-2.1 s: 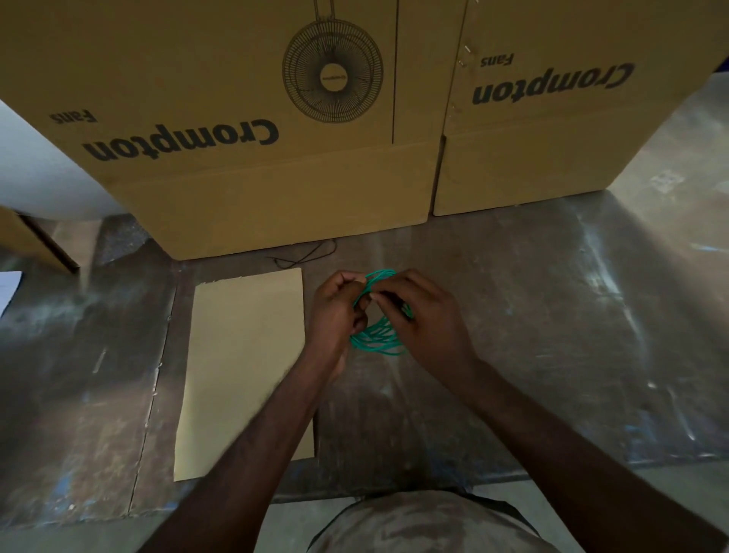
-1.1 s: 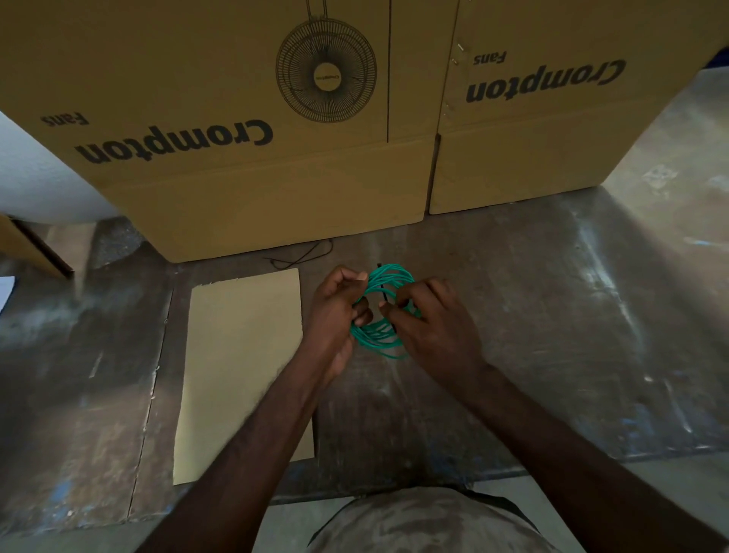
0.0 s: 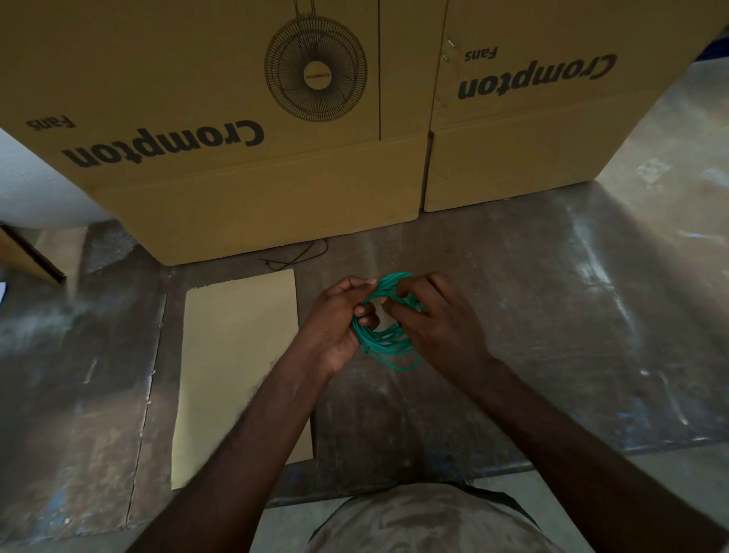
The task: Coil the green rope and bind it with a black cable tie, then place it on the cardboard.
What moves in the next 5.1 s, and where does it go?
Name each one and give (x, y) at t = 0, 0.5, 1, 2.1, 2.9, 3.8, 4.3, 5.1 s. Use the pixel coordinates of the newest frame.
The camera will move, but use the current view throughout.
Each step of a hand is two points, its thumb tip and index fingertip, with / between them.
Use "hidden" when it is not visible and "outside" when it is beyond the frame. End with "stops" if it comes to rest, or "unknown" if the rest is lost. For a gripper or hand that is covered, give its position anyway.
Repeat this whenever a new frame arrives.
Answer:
coiled green rope: (386, 318) (389, 317) (392, 306) (385, 297) (386, 298) (390, 319) (383, 328) (357, 327)
black cable tie: (384, 300) (384, 283) (392, 265) (377, 249) (379, 250) (381, 260) (382, 265) (340, 262)
left hand: (376, 286)/(373, 291) (378, 280)/(366, 281) (374, 270)/(364, 268) (369, 254)/(358, 256) (373, 255)/(362, 251) (386, 276)/(387, 272) (377, 283)/(379, 291) (344, 298)/(349, 296)
right hand: (401, 304)/(393, 299) (396, 288)/(394, 287) (395, 274)/(408, 264) (393, 256)/(386, 247) (393, 259)/(386, 246) (387, 265)/(392, 261) (385, 253)/(387, 249) (351, 255)/(359, 247)

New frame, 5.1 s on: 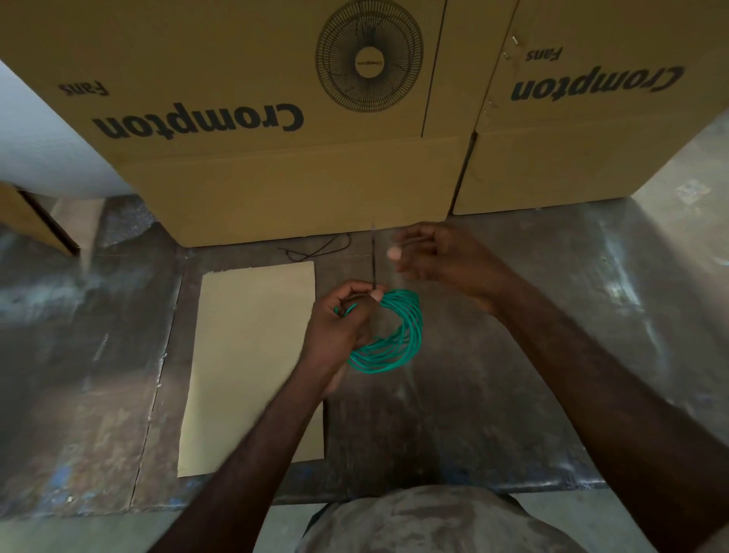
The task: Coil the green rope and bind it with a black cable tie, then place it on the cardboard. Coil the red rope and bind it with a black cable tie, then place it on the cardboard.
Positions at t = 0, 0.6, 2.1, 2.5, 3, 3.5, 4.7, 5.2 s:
coiled green rope: (387, 332) (290, 318) (272, 295) (268, 292) stops
black cable tie: (374, 262) (293, 277) (263, 265) (262, 259) stops
left hand: (374, 299)/(380, 298) (235, 272)/(263, 286) (236, 322)/(239, 302) (236, 315)/(231, 306) (227, 304)/(224, 302) (279, 321)/(278, 311) outside outside
right hand: (389, 256)/(394, 248) (298, 306)/(294, 309) (277, 288)/(291, 262) (279, 318)/(280, 288) (279, 314)/(280, 268) (300, 321)/(311, 281) outside outside

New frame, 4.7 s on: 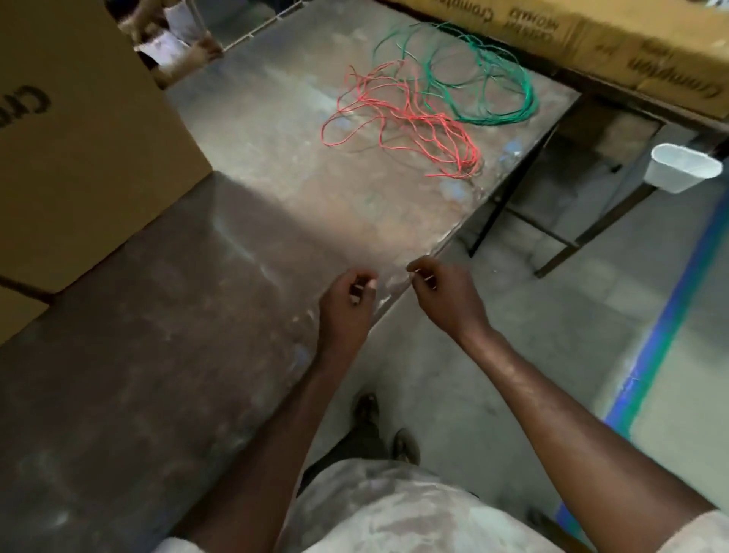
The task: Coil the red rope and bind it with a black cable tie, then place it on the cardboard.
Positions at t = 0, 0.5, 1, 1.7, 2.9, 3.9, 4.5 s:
red rope: (407, 122) (407, 122) (411, 108) (401, 147) (2, 457) outside (94, 409)
left hand: (369, 285)/(375, 280) (450, 178)/(444, 158) (433, 192)/(440, 193) (311, 366)/(327, 403) outside outside outside
right hand: (414, 275)/(406, 270) (472, 198)/(464, 195) (457, 196)/(457, 169) (321, 358)/(300, 342) (56, 502)/(47, 485) (59, 452)/(49, 457) (48, 337)/(41, 342)

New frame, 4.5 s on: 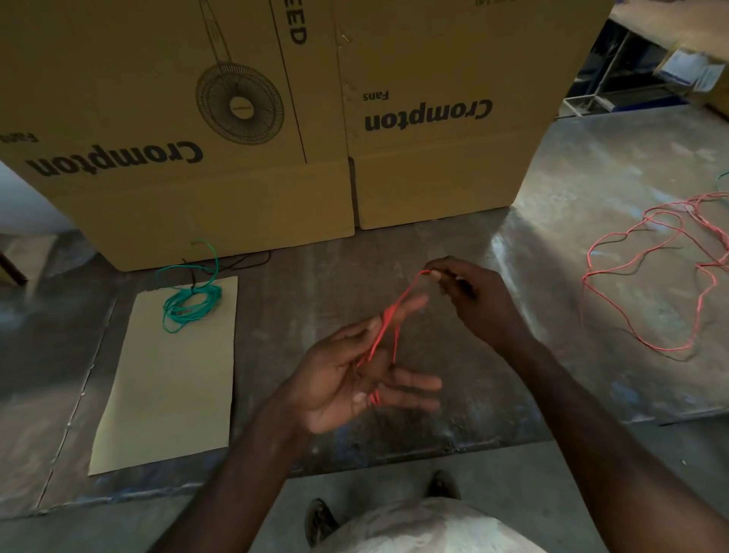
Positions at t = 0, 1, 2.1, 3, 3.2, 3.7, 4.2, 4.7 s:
red rope: (385, 333) (372, 356) (353, 318) (309, 249) (335, 298) (383, 366) (301, 253) (332, 317)
left hand: (377, 326)/(415, 306) (375, 355)/(398, 346) (366, 317)/(374, 320) (313, 242)/(309, 208) (353, 293)/(359, 288) (376, 347)/(413, 322) (275, 227)/(291, 199) (351, 314)/(355, 318)
right hand: (436, 274)/(426, 273) (438, 285)/(430, 285) (423, 321)/(412, 316) (374, 383)/(356, 365) (413, 343)/(410, 341) (427, 304)/(415, 292) (383, 365)/(367, 345) (407, 308)/(402, 310)

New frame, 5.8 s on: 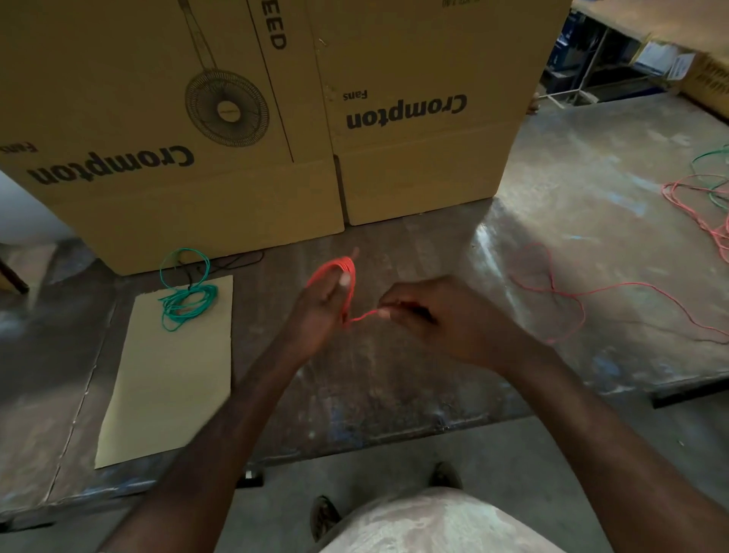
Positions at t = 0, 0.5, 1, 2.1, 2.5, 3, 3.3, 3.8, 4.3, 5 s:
red rope: (337, 283) (370, 332) (306, 244) (344, 307) (286, 217) (365, 353) (369, 353) (331, 299) (275, 224) (407, 353)
left hand: (348, 271)/(362, 263) (354, 302)/(391, 285) (296, 224)/(307, 198) (322, 284)/(357, 254) (271, 199)/(284, 170) (371, 336)/(391, 350) (364, 333)/(397, 313) (311, 283)/(348, 247) (251, 202)/(267, 186) (414, 337)/(435, 341)
right hand: (382, 311)/(379, 319) (404, 289)/(396, 289) (366, 357)/(348, 349) (403, 303)/(386, 286) (374, 354)/(354, 322) (423, 314)/(412, 310) (435, 295)/(418, 291) (442, 308)/(414, 287) (416, 367)/(390, 362) (464, 278)/(453, 281)

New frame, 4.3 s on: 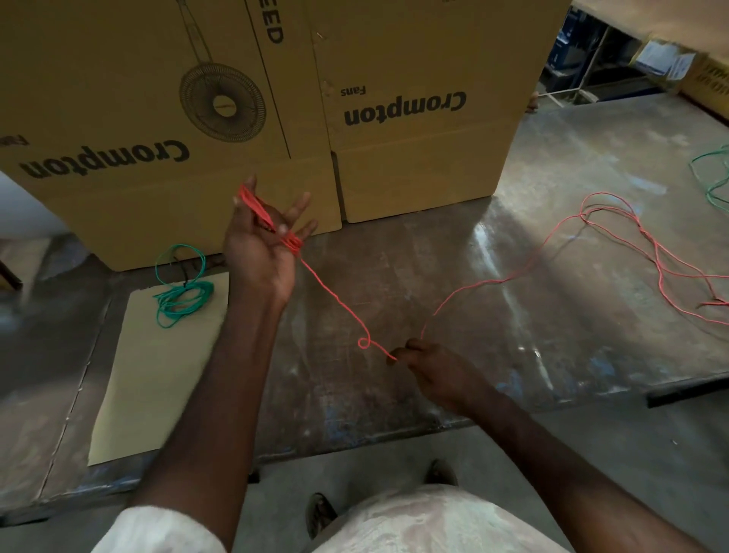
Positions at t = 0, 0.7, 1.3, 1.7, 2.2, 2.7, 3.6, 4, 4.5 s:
red rope: (270, 221) (402, 352) (401, 361) (366, 301) (345, 235) (379, 311) (329, 241) (343, 259) (335, 299)
left hand: (245, 198)/(262, 182) (409, 336)/(430, 340) (406, 348)/(438, 348) (342, 268)/(393, 257) (344, 213)/(360, 202) (391, 303)/(405, 307) (313, 216)/(344, 201) (373, 266)/(364, 274) (363, 309)/(354, 310)
right hand: (412, 366)/(385, 360) (460, 277)/(449, 280) (470, 280)/(470, 285) (432, 301)/(444, 298) (376, 363)/(378, 360) (411, 282)/(414, 279) (393, 344)/(373, 339) (397, 355)/(376, 340) (419, 312)/(410, 315)

